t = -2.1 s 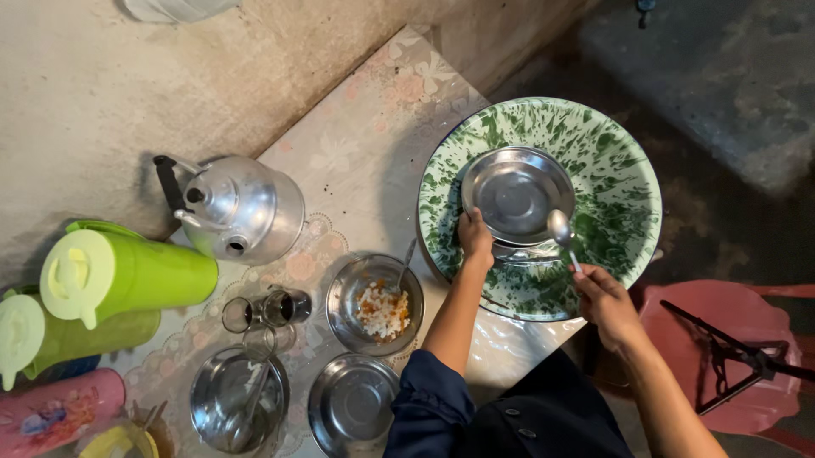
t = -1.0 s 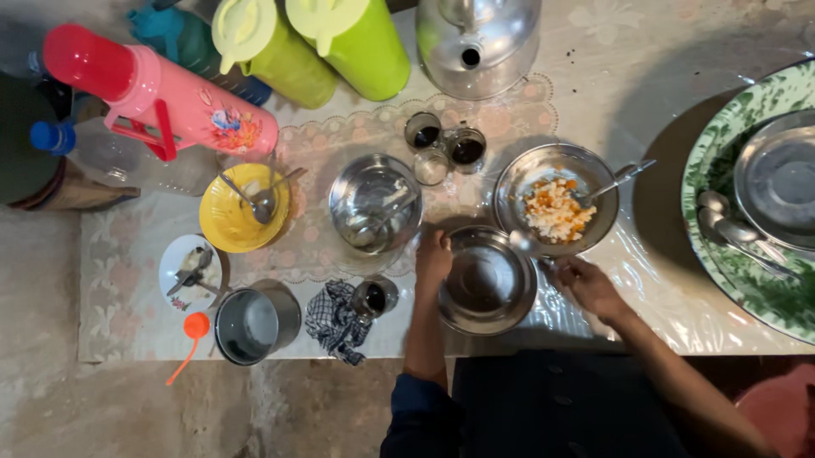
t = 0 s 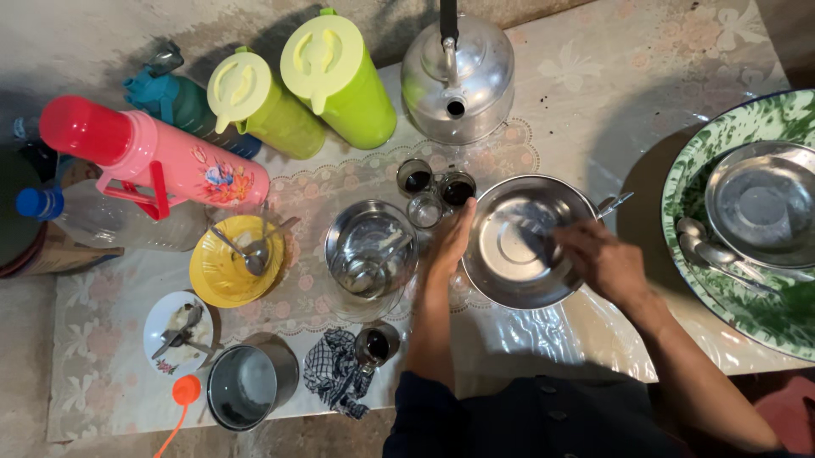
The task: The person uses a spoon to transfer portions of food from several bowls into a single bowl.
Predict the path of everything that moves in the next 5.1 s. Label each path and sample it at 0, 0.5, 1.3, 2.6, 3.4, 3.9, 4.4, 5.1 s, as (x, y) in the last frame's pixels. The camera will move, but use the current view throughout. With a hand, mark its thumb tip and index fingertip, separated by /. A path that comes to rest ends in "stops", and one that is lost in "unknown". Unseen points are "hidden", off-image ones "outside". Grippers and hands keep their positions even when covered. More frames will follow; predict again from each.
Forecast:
shallow steel bowl: (530, 242) (544, 222) (537, 221) (531, 196) (525, 184) (524, 179) (538, 180) (559, 183)
metal spoon: (540, 232) (563, 209) (553, 218) (560, 221) (570, 186) (564, 205) (559, 224) (542, 211)
left hand: (468, 198)/(472, 216) (487, 184)/(492, 187) (488, 178)/(490, 179) (489, 171)/(488, 163) (484, 171)/(480, 161) (479, 171)/(475, 160) (489, 178)/(485, 165) (499, 180)/(498, 166)
right hand: (563, 250)/(554, 232) (580, 225)/(574, 209) (574, 246)/(562, 235) (596, 226)/(581, 219) (610, 197)/(601, 190) (600, 228)/(595, 218) (578, 235)/(570, 224) (564, 230)/(556, 212)

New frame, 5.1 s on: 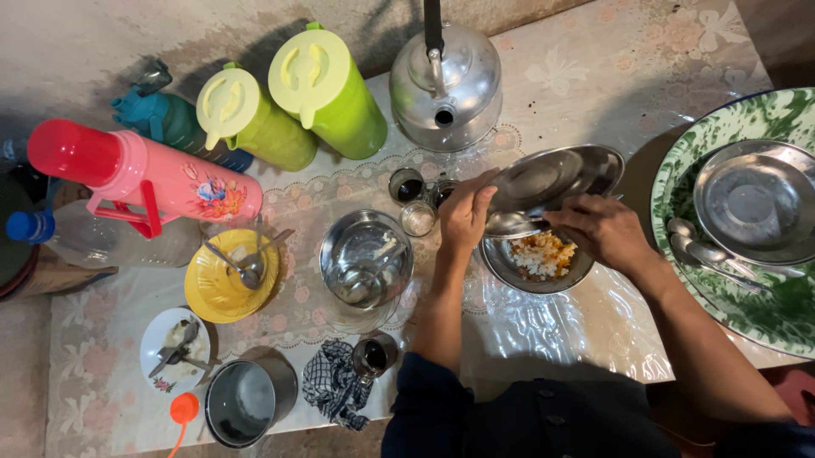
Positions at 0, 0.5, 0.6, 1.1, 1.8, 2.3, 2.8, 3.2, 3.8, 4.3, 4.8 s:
shallow steel bowl: (550, 188) (538, 188) (536, 187) (534, 183) (503, 174) (486, 170) (680, 177) (757, 208) (746, 205) stops
metal spoon: (535, 215) hidden hidden hidden (603, 227) (579, 244) (801, 240) outside (722, 224) (530, 244) (431, 267)
left hand: (492, 185)/(490, 171) (482, 185)/(479, 171) (478, 185)/(476, 171) (474, 184)/(472, 171) (441, 185)/(441, 175) (426, 184)/(431, 178) (614, 161)/(605, 164) (705, 190)/(696, 207) (669, 210)/(663, 206) (421, 270)/(423, 267) (328, 303)/(332, 297)
right hand: (558, 233)/(549, 215) (580, 234)/(567, 220) (587, 231)/(573, 218) (585, 232)/(576, 219) (593, 262)/(592, 254) (593, 263)/(592, 258) (788, 276)/(774, 271) outside/(814, 294) (738, 262)/(723, 260) (558, 265)/(547, 269) (448, 284)/(443, 287)

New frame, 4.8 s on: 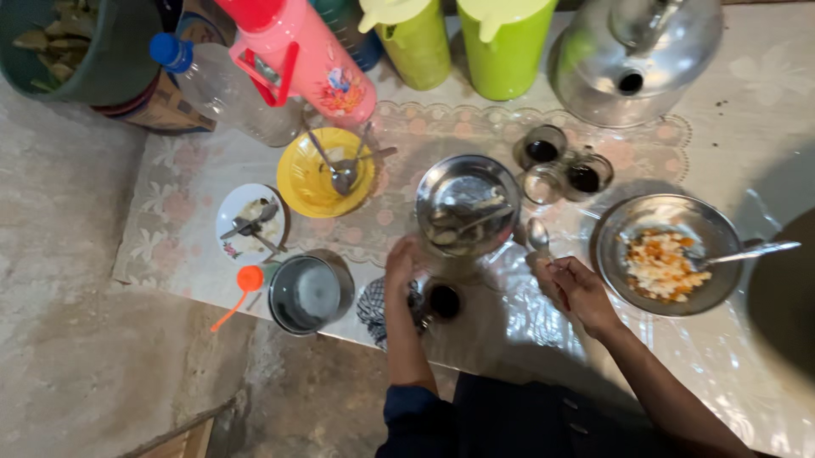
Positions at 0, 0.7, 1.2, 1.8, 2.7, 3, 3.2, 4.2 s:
clear glass bowl: (467, 211) (476, 217) (640, 235) (685, 216) (696, 221) (708, 229) (709, 222) (715, 220)
metal spoon: (542, 247) (517, 225) (683, 258) (770, 249) (722, 270) (736, 247) (710, 264) (741, 260)
metal spoon: (474, 224) (498, 229) (667, 254) (753, 249) (706, 268) (716, 245) (691, 263) (720, 261)
left hand: (412, 241)/(415, 237) (440, 227)/(445, 215) (600, 213)/(607, 205) (651, 192)/(655, 182) (652, 187)/(662, 175) (664, 188)/(678, 180) (667, 186)/(679, 177) (684, 188)/(691, 174)
right hand: (555, 271)/(547, 272) (528, 240)/(534, 225) (704, 288)/(710, 277) (783, 275)/(783, 266) (751, 295)/(743, 286) (753, 271)/(744, 260) (759, 286)/(747, 274) (796, 270)/(791, 259)

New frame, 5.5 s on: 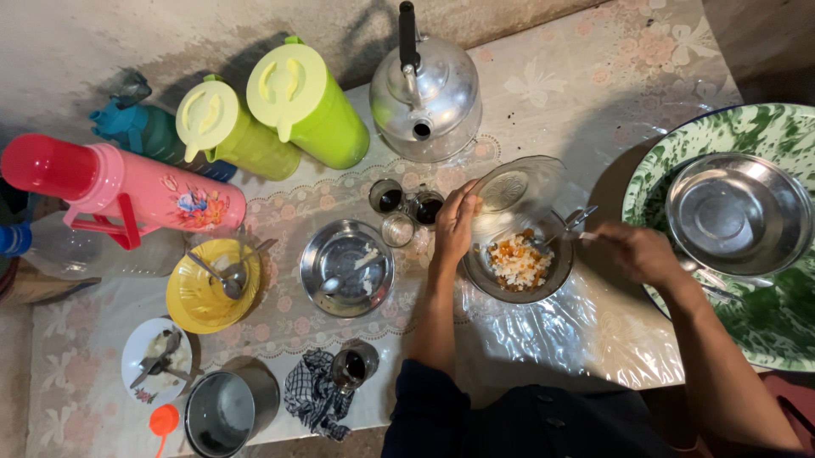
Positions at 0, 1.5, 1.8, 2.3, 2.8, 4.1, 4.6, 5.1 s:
clear glass bowl: (516, 201) (489, 198) (552, 192) (745, 220) (743, 220) (730, 216) stops
metal spoon: (568, 235) (566, 258) (696, 244) outside (801, 291) (534, 269) stops
metal spoon: (564, 237) (554, 257) (653, 236) (780, 274) (757, 268) (493, 274) (505, 275) (507, 271)
left hand: (471, 196)/(476, 181) (436, 199)/(444, 184) (488, 187)/(493, 176) (682, 204)/(674, 207) (701, 221)/(658, 208) (485, 291)/(482, 294) (492, 290)/(491, 286) (499, 278)/(499, 274)
right hand: (612, 248)/(586, 237) (583, 275)/(585, 273) (682, 273)/(682, 282) (788, 324)/(783, 323) (774, 317)/(766, 312) (548, 288)/(550, 271) (551, 289)/(551, 278) (550, 288)/(554, 282)

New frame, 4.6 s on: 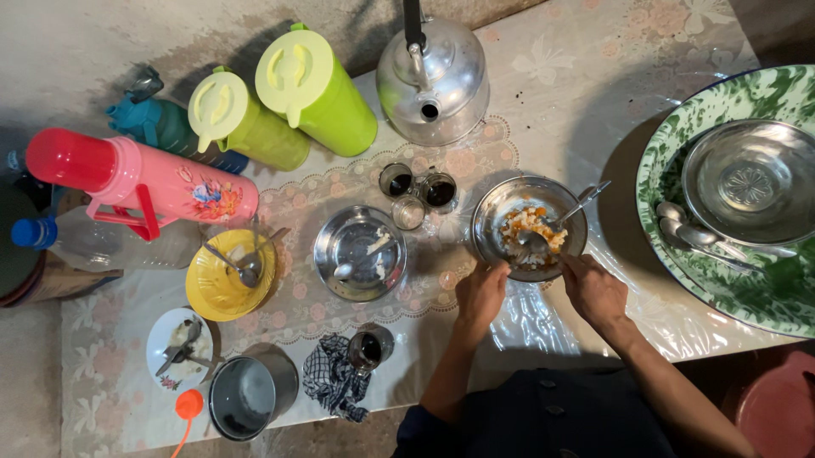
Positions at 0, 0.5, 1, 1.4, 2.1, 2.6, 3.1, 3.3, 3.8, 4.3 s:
metal spoon: (516, 256) (518, 252) (510, 240) (512, 245) (523, 247) (512, 240) (525, 244) (518, 243) (507, 247) (513, 251)
left hand: (503, 271)/(502, 267) (510, 259)/(510, 256) (503, 256)/(501, 253) (499, 254)/(498, 251) (510, 254)/(509, 254) (502, 252)/(500, 251) (506, 257)/(504, 255) (504, 255)/(502, 254) (502, 256)/(498, 255) (503, 259)/(503, 260)
right hand: (562, 267)/(563, 257) (561, 267)/(565, 261) (569, 264)/(555, 270) (565, 268)/(552, 277) (569, 273)/(563, 272) (569, 270)/(565, 271) (574, 267)/(562, 273) (577, 266)/(563, 273) (558, 268)/(556, 256) (558, 270)/(559, 260)

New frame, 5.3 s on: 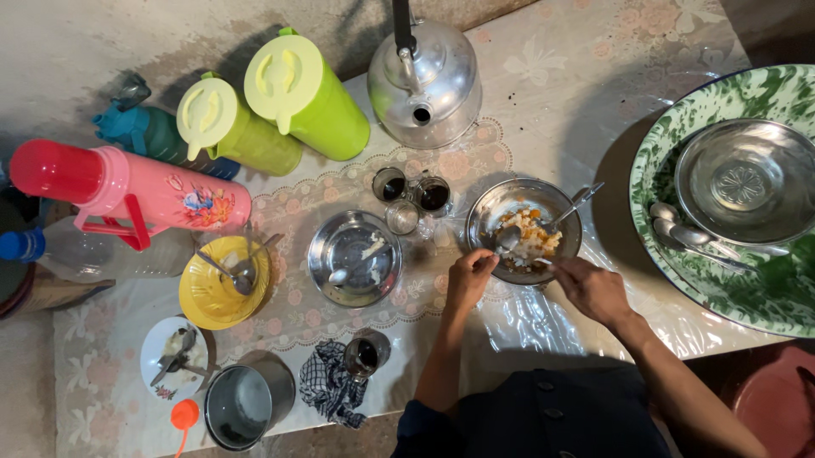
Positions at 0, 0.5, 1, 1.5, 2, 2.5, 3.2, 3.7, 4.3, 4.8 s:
metal spoon: (541, 260) (555, 245) (552, 239) (561, 240) (554, 250) (544, 248) (551, 240) (551, 256) (560, 240) (552, 247)
metal spoon: (503, 243) (503, 250) (505, 251) (512, 254) (519, 253) (512, 247) (503, 252) (524, 246) (527, 257) (512, 245)
left hand: (497, 257)/(491, 257) (497, 261)/(492, 259) (499, 260)/(494, 260) (506, 268)/(501, 263) (509, 261)/(506, 258) (501, 256)/(496, 251) (495, 265)/(489, 266) (509, 257)/(506, 255) (518, 267)/(514, 266) (506, 256)/(502, 254)
right hand: (554, 273)/(556, 263) (566, 260)/(569, 253) (564, 254)/(565, 245) (578, 250)/(567, 259) (578, 266)/(565, 273) (571, 267)/(567, 257) (568, 256)/(571, 249) (565, 265)/(569, 259) (580, 259)/(568, 266) (575, 269)/(566, 276)

